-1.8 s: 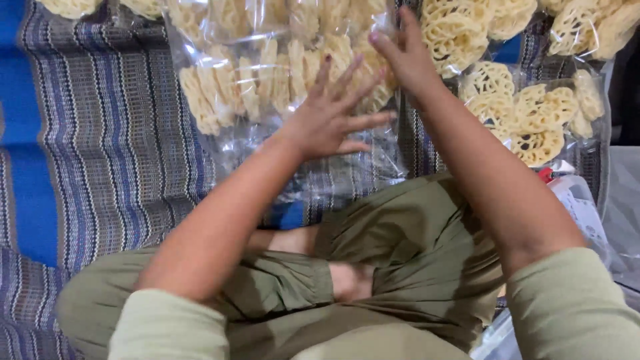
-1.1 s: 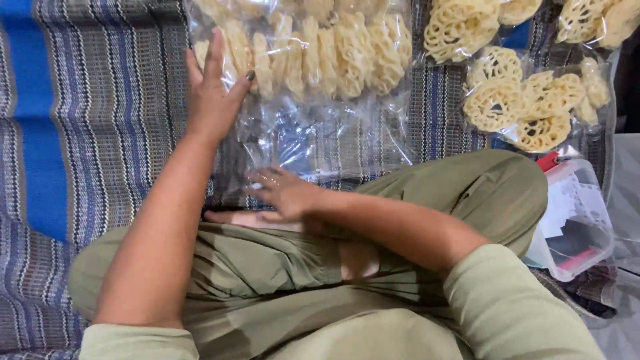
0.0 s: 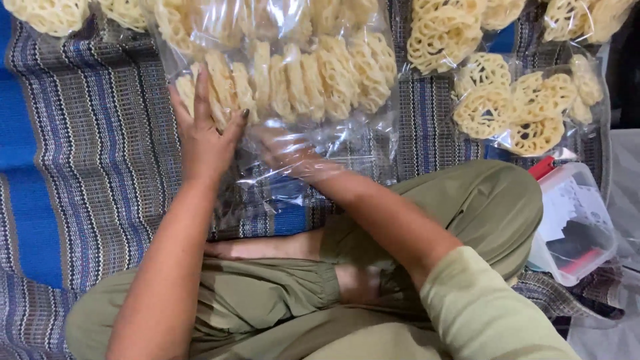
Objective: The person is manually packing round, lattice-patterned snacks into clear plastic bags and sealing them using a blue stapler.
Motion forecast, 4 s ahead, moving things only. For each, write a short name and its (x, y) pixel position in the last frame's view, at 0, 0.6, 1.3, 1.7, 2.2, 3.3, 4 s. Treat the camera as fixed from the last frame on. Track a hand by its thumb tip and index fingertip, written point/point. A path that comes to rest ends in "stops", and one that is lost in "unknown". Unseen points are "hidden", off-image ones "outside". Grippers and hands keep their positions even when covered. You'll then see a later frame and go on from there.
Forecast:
large clear plastic bag of lattice snacks: (280, 70) (278, 65) (275, 76) (282, 61) (271, 59) (277, 59) (280, 57)
left hand: (242, 112)/(204, 68) (341, 124)/(341, 73) (376, 140)/(380, 101) (194, 141)/(186, 134) (207, 193)/(206, 197) (192, 185)/(193, 186) (193, 188)/(190, 189)
right hand: (259, 139)/(249, 134) (311, 159)/(319, 141) (336, 154)/(340, 143) (335, 201)/(332, 187) (233, 223)/(222, 219) (212, 228)/(216, 221) (206, 222)/(208, 214)

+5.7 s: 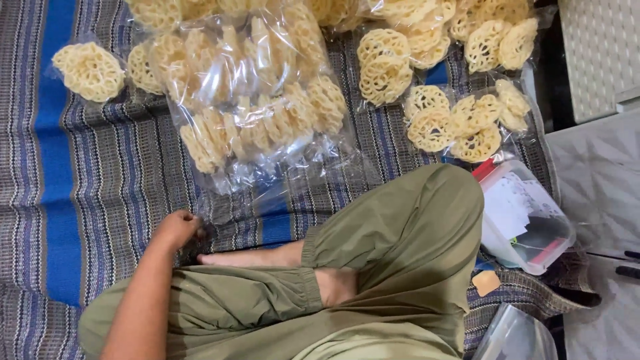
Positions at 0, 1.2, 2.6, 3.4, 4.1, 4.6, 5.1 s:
large clear plastic bag of lattice snacks: (260, 110) (262, 109) (267, 118) (348, 194) (370, 219) (374, 211) (369, 206)
left hand: (199, 221)/(197, 226) (300, 222)/(298, 219) (169, 205)/(164, 191) (195, 281)/(187, 273) (245, 342)/(228, 349) (294, 351)/(277, 347) (257, 315)/(267, 321)
right hand: (598, 74)/(589, 74) (461, 98)/(462, 88) (394, 140)/(385, 140) (493, 182)/(499, 172) (558, 196)/(553, 193) (538, 216)/(533, 193) (572, 166)/(540, 161)

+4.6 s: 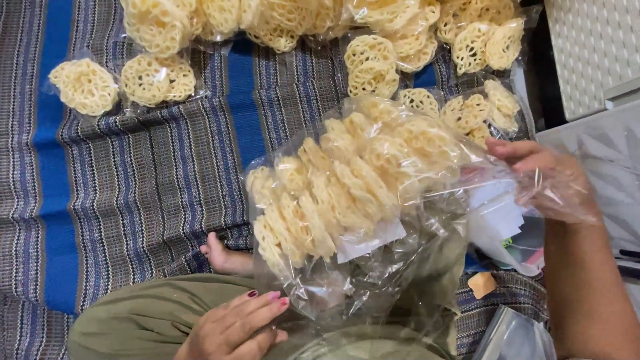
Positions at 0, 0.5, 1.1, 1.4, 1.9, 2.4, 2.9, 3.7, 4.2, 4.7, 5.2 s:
large clear plastic bag of lattice snacks: (360, 195) (357, 193) (361, 189) (359, 194) (362, 188) (362, 186) (362, 186) (356, 180) (354, 177) (349, 177) (344, 181)
left hand: (285, 334)/(269, 329) (252, 306)/(262, 312) (247, 289)/(262, 284) (293, 326)/(275, 312) (264, 291)/(270, 284) (269, 278)/(278, 281) (276, 279)/(286, 285) (286, 290)/(293, 301) (288, 272)/(291, 283) (285, 263)/(273, 243) (245, 238)/(237, 219)
right hand: (518, 195)/(511, 171) (544, 143)/(517, 142) (518, 120)/(491, 126) (524, 125)/(510, 127) (530, 104)/(511, 118) (492, 112)/(485, 135) (480, 112)/(490, 121) (471, 103)/(479, 112) (454, 129)/(460, 130) (441, 148)/(435, 130) (458, 120)/(444, 102)

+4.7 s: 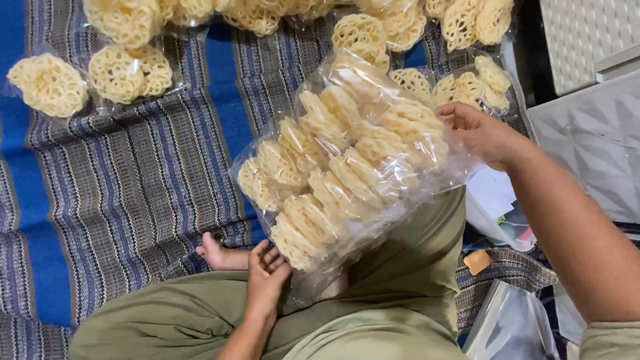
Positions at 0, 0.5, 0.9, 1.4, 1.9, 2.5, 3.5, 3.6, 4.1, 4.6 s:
large clear plastic bag of lattice snacks: (348, 172) (344, 177) (337, 166) (335, 169) (282, 178) (283, 167) (243, 201) (263, 198) (293, 190) (293, 196)
left hand: (286, 265)/(272, 244) (244, 243)/(233, 224) (360, 255)/(332, 198) (271, 243)/(249, 228) (106, 262)/(159, 226) (91, 211)/(106, 178) (172, 172)/(179, 134) (280, 209)/(270, 159) (366, 215)/(333, 143) (350, 185)/(323, 157)
right hand: (442, 137)/(434, 119) (461, 108)/(446, 90) (384, 178)/(374, 131) (425, 139)/(420, 108) (407, 152)/(407, 148) (445, 87)/(409, 111) (389, 244)/(379, 228) (398, 223)/(387, 209) (364, 175)/(369, 169) (395, 100)/(373, 106)

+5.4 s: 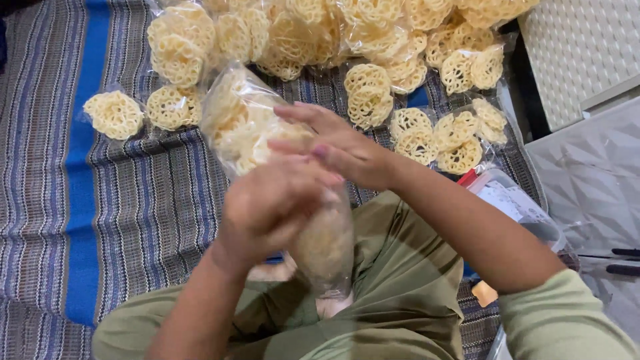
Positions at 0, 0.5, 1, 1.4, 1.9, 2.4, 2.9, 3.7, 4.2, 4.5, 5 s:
large clear plastic bag of lattice snacks: (288, 180) (266, 161) (314, 194) (322, 214) (322, 201) (298, 182) (299, 195) (302, 194) (300, 188) (308, 191) (304, 205)
left hand: (317, 197)/(319, 194) (109, 185)/(87, 190) (267, 282)/(262, 265) (368, 232)/(334, 144) (334, 171)/(309, 100) (272, 115)/(274, 72) (280, 125)/(281, 83) (291, 135)/(290, 89) (290, 119)/(288, 80) (321, 152)/(313, 104) (315, 131)/(317, 116)
right hand: (313, 147)/(281, 140) (432, 139)/(384, 122) (375, 92)/(361, 89) (389, 192)/(387, 162) (350, 96)/(353, 102) (314, 62)/(301, 69) (296, 125)/(306, 115) (311, 74)/(323, 72) (317, 58)/(325, 59) (319, 124)/(341, 117) (319, 105)/(322, 80)

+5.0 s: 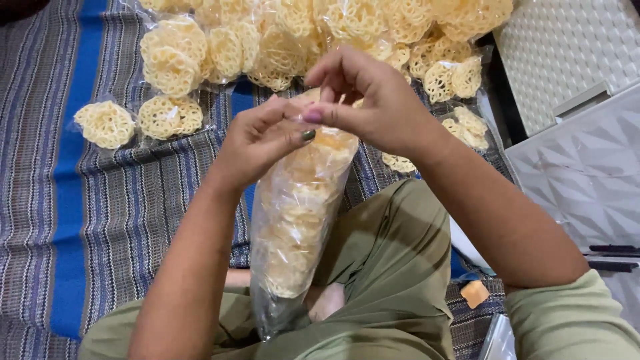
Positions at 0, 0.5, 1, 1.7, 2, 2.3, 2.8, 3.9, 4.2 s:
large clear plastic bag of lattice snacks: (297, 210) (296, 153) (285, 164) (289, 161) (292, 162) (296, 162) (300, 182) (292, 193) (298, 198)
left hand: (307, 139)/(308, 124) (308, 152)/(290, 126) (342, 224)/(294, 190) (338, 208)/(301, 158) (333, 202)/(308, 148) (320, 182)/(303, 127) (299, 123)/(291, 92) (269, 114)/(272, 99) (280, 114)/(286, 100)
right hand: (309, 113)/(312, 90) (300, 148)/(317, 140) (371, 193)/(360, 180) (355, 178)/(346, 181) (331, 158)/(329, 161) (344, 149)/(339, 137) (301, 81)/(310, 80) (284, 102)/(293, 94) (283, 75)/(294, 78)

